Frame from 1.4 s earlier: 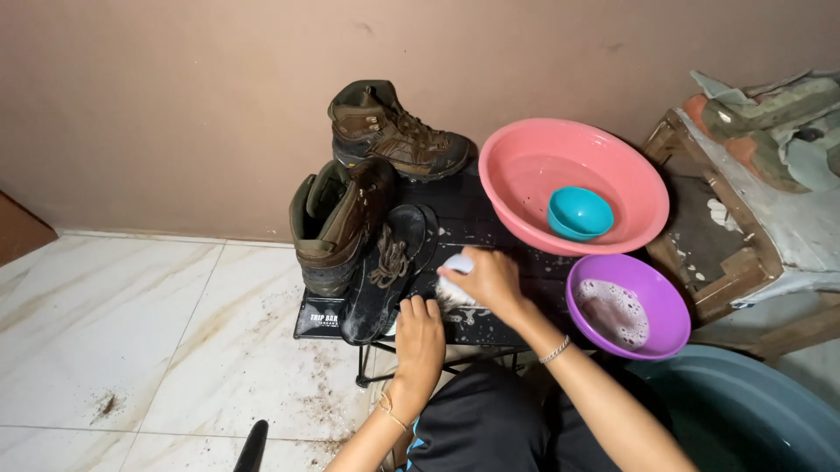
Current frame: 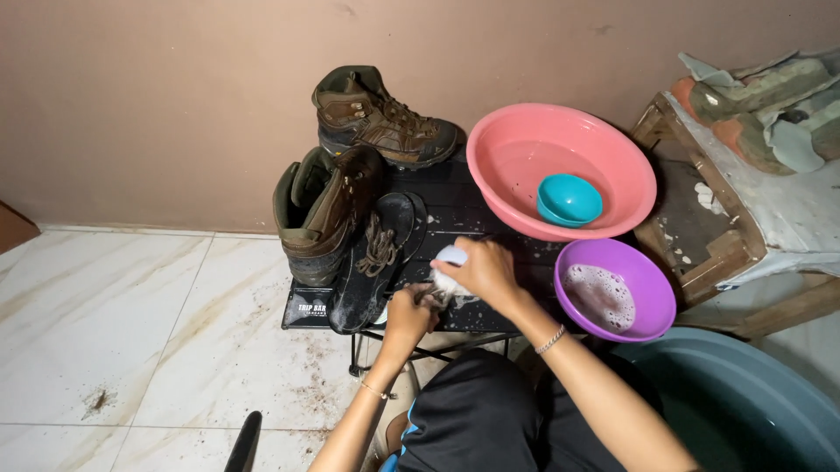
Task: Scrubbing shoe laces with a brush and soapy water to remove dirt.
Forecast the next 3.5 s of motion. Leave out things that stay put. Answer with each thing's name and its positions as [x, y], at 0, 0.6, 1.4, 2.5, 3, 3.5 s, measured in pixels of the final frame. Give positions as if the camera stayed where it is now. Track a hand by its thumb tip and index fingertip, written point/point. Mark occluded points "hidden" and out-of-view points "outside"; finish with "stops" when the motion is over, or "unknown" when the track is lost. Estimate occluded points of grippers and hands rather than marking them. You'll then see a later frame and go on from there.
white scrub brush: [449, 266] [440, 264] [485, 246] [493, 252] [501, 255] [501, 255]
soapy light brown shoelace: [437, 296] [417, 302] [442, 262] [355, 250] [373, 248] [373, 248]
dirty dark brown shoelace: [377, 245] [377, 245] [377, 245] hidden [421, 192] [425, 220]
left hand: [431, 298]/[435, 290] [401, 303]/[405, 295] [464, 285]/[451, 261] [417, 241]/[387, 221] [445, 196]/[445, 204] [436, 213]/[414, 201]
right hand: [438, 263]/[459, 258] [427, 263]/[450, 257] [482, 245]/[492, 224] [490, 245]/[488, 240] [527, 227]/[531, 238] [507, 232]/[503, 228]

